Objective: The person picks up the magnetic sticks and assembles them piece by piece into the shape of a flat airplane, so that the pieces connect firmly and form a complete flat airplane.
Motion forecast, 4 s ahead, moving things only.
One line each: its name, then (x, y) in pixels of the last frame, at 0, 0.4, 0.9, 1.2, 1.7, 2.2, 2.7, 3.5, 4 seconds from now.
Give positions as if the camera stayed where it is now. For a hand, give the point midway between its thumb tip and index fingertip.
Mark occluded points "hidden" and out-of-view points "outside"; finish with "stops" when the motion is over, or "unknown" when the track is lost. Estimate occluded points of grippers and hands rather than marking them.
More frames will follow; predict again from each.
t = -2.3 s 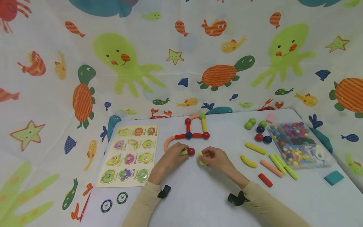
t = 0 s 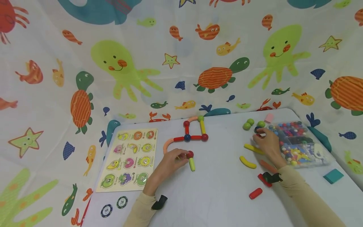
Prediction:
red magnetic ball: (260, 135) (259, 137) (253, 135) (237, 139) (209, 161) (196, 172) (192, 174) stops
left hand: (185, 159) (188, 164) (191, 165) (191, 166) (190, 165) (190, 165) (190, 165) (191, 167) (192, 169)
right hand: (254, 133) (256, 137) (250, 136) (234, 139) (205, 162) (193, 174) (190, 176) (209, 165) (236, 158)

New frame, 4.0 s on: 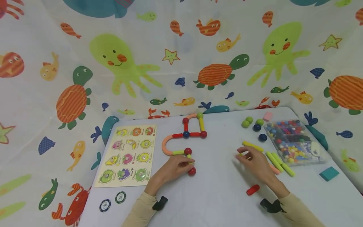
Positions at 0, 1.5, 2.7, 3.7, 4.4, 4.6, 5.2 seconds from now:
curved yellow magnetic stick: hidden (245, 160) (213, 165) (202, 175) stops
right hand: (234, 155) (241, 161) (210, 167) (198, 178) (205, 171) (213, 159) (249, 134)

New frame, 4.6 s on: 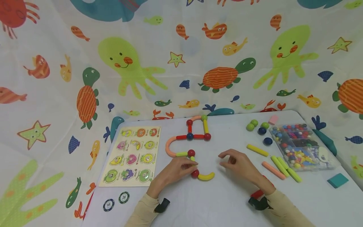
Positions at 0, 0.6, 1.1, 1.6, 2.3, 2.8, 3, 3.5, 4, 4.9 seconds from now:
dark blue magnetic ball: (268, 141) (269, 141) (270, 141) (268, 143) (266, 140) (246, 143) (238, 146) (222, 160) (218, 166) (215, 169)
left hand: (194, 169) (193, 168) (194, 168) (193, 167) (202, 175) (206, 180) stops
right hand: (217, 162) (253, 137) (263, 136) (263, 141) (260, 139) (240, 141) (232, 146) (217, 162) (212, 168) (210, 170)

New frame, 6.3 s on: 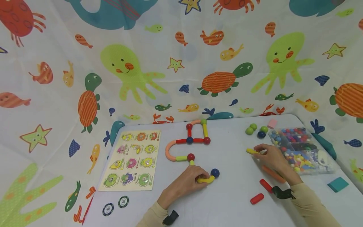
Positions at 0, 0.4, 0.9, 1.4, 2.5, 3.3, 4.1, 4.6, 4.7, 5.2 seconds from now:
long straight yellow magnetic stick: (257, 153) (257, 153) (255, 152) (236, 150) (213, 158) (213, 164) stops
right hand: (251, 153) (252, 154) (249, 153) (231, 151) (211, 155) (210, 163) (213, 161) (241, 134) (245, 131) (247, 128)

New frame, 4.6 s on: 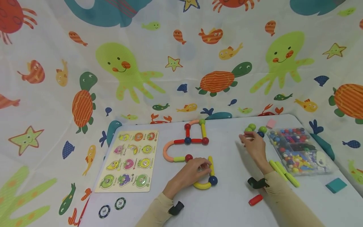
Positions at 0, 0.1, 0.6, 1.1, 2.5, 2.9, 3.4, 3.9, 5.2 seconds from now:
green magnetic ball: (248, 131) (248, 131) (248, 130) (245, 133) (211, 151) stops
left hand: (208, 170) (208, 170) (209, 169) (211, 172) (212, 174) (211, 172) (188, 155) stops
right hand: (240, 135) (243, 132) (245, 128) (242, 132) (206, 150) (206, 153) (212, 151) (250, 152) (257, 184)

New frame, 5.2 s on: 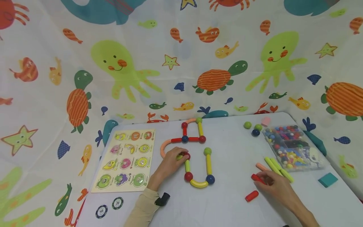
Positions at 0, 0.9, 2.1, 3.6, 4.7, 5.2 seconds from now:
short red magnetic stick: (259, 179) (217, 151) (195, 156) stops
right hand: (253, 181) (211, 154) (191, 158) (199, 155) (229, 153) (259, 164)

